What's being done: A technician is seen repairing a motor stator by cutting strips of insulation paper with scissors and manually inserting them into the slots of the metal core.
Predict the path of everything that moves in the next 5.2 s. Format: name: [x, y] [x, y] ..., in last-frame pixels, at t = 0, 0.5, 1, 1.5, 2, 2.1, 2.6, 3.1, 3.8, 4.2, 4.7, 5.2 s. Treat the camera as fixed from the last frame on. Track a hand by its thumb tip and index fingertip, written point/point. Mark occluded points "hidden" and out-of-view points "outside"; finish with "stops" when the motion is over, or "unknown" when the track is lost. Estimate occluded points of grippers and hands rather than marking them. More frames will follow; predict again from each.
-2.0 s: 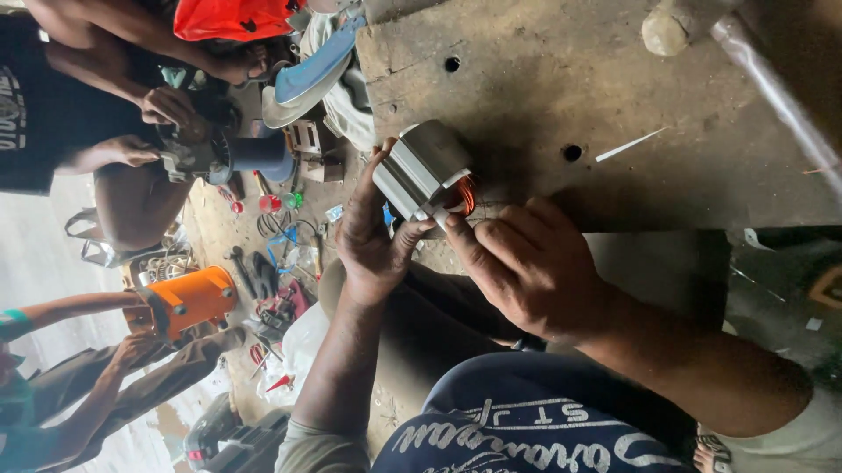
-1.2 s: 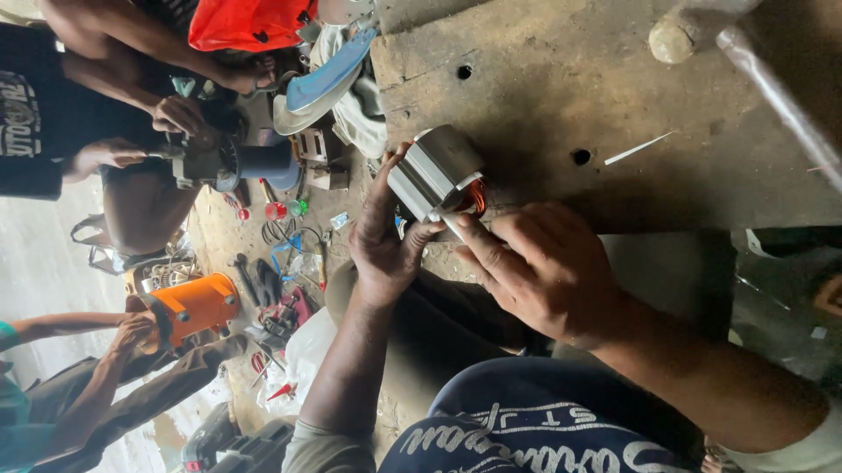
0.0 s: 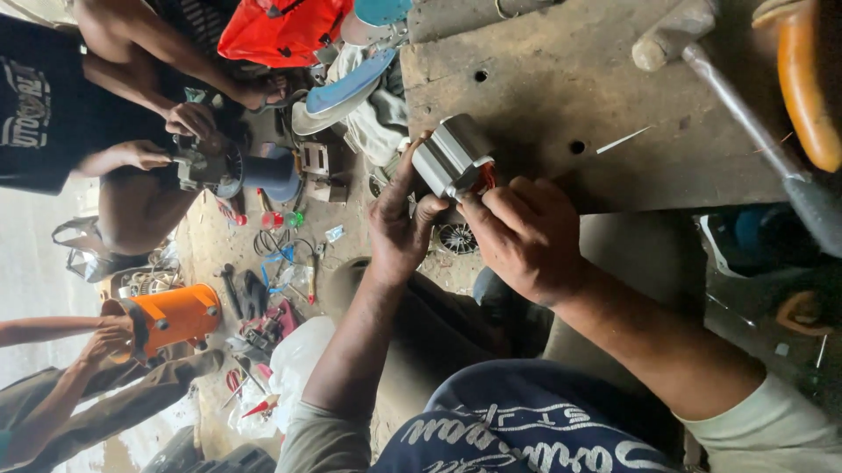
metal motor stator with copper windings: [454, 156] [439, 156] [418, 159] [413, 160] [409, 162] [410, 167] [409, 162] [394, 169] [347, 191] [341, 187] [350, 183] [369, 187]
small white insulation paper strip: [459, 198] [455, 189] [453, 179] [457, 173] [459, 169] [461, 174] [459, 169] [451, 171] hidden hidden hidden [470, 178]
left hand: [452, 200]/[416, 137] [462, 192]/[421, 131] [462, 181]/[421, 123] [461, 174]/[415, 117] [454, 175]/[411, 121] [453, 175]/[410, 121] [451, 172]/[406, 122] [443, 178]/[400, 130] [465, 192]/[419, 169] [462, 200]/[426, 171] [447, 190]/[426, 170] [401, 167]/[410, 151]
right hand: [468, 201]/[457, 185] [459, 190]/[455, 187] [457, 184]/[460, 182] [460, 178]/[461, 177] [463, 177]/[468, 172] [469, 176]/[470, 171] [466, 174]/[468, 172] [464, 180]/[451, 170] [469, 187]/[477, 141] [484, 184]/[462, 131] [484, 178]/[465, 127] [478, 177]/[483, 162]

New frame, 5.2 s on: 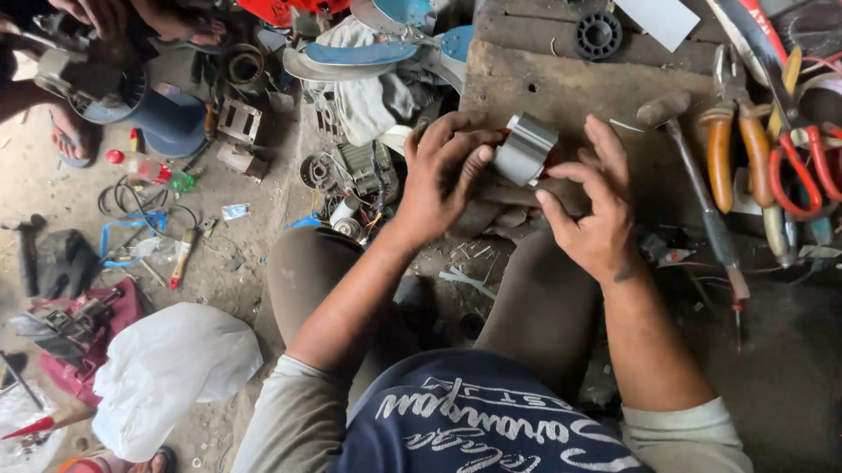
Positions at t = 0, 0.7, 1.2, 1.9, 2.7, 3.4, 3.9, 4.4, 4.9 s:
metal motor stator with copper windings: [525, 148] [535, 167] [562, 176] [532, 169] stops
red-handled scissors: [792, 135] [792, 135] [792, 135] [786, 132] [567, 269] [561, 267] outside outside [619, 137]
large white insulation paper sheet: [658, 17] [658, 17] [658, 17] [658, 17] [658, 17] [658, 17] [658, 17] outside [497, 121]
small white insulation paper strip: [533, 183] [530, 193] [549, 199] [532, 224] [510, 215] [509, 223] [486, 212] [481, 192] [481, 188]
left hand: [495, 150]/[495, 142] [519, 182]/[499, 161] [538, 192]/[517, 171] [533, 238]/[547, 234] [512, 216]/[518, 218] [516, 221]/[522, 218] [483, 221]/[484, 213] [475, 201]/[468, 190] [506, 194]/[505, 179]
right hand: [537, 184]/[555, 172] [536, 193]/[539, 198] [553, 197]/[554, 201] [757, 177]/[769, 153] [559, 296]/[558, 284] [548, 287]/[557, 282] [709, 39]/[750, 1] outside [561, 183]/[574, 165]

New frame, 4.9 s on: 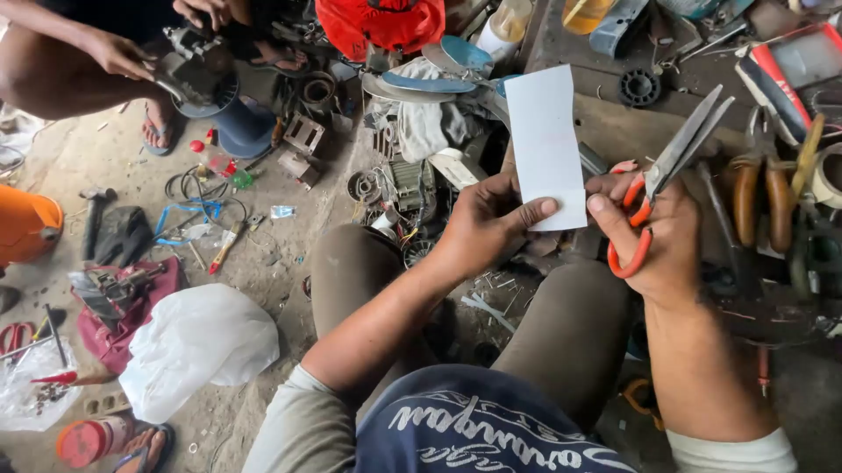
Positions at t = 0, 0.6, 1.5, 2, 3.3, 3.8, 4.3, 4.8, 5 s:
red-handled scissors: [654, 181] [615, 211] [551, 273] [554, 273] [552, 287] [552, 290] [556, 284] [623, 255] [783, 204]
large white insulation paper sheet: [546, 147] [519, 146] [506, 150] [522, 164] [521, 195] [526, 208] [532, 221] [525, 229] [543, 115]
small white insulation paper strip: [523, 204] [525, 199] [521, 198] [530, 212] [526, 187] [531, 203] [538, 227] [528, 217] [579, 187]
left hand: [546, 210]/[546, 199] [515, 203]/[518, 211] [510, 198]/[509, 209] [522, 211]/[515, 228] [512, 191]/[495, 214] [517, 204]/[504, 224] [530, 229]/[512, 248] [527, 219]/[507, 239] [528, 137]/[518, 141]
right hand: [597, 210]/[613, 194] [607, 241]/[578, 218] [544, 282]/[530, 284] [537, 271]/[536, 276] [532, 272]/[528, 283] [531, 268]/[530, 284] [535, 267]/[533, 286] [606, 258]/[575, 263] [733, 214]/[763, 221]

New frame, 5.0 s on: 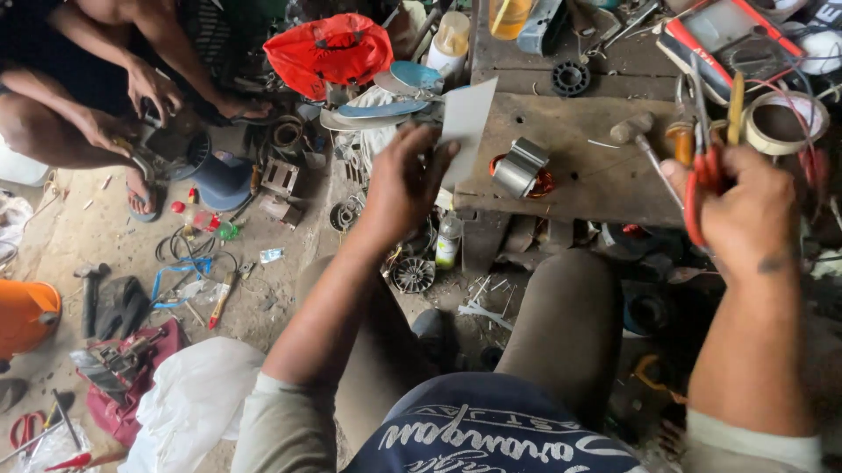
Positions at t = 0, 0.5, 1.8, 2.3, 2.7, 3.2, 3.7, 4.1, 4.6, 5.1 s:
metal motor stator with copper windings: [522, 168] [522, 168] [522, 168] [522, 168] [522, 168] [506, 179] [500, 184] [501, 185] [505, 183] [506, 180]
red-handled scissors: [705, 160] [751, 132] stops
large white insulation paper sheet: [466, 129] [605, 114] stops
small white insulation paper strip: [512, 185] [621, 83] [519, 214] [516, 254] [511, 245] [512, 211] [505, 211] [501, 215] [507, 208] [505, 207]
left hand: [455, 151]/[448, 156] [607, 81]/[606, 71] [515, 225]/[519, 202] [508, 253]/[512, 238] [515, 254]/[516, 233] [488, 199]/[481, 164] [484, 207]/[474, 176] [482, 209]/[477, 177] [482, 208]/[478, 173] [488, 203]/[483, 173]
right hand: [668, 179]/[697, 179] [669, 136]/[693, 94] [532, 224]/[524, 211] [515, 264]/[513, 248] [529, 253]/[522, 233] [526, 217]/[523, 214] [523, 221]/[523, 214] [514, 226]/[515, 211] stops

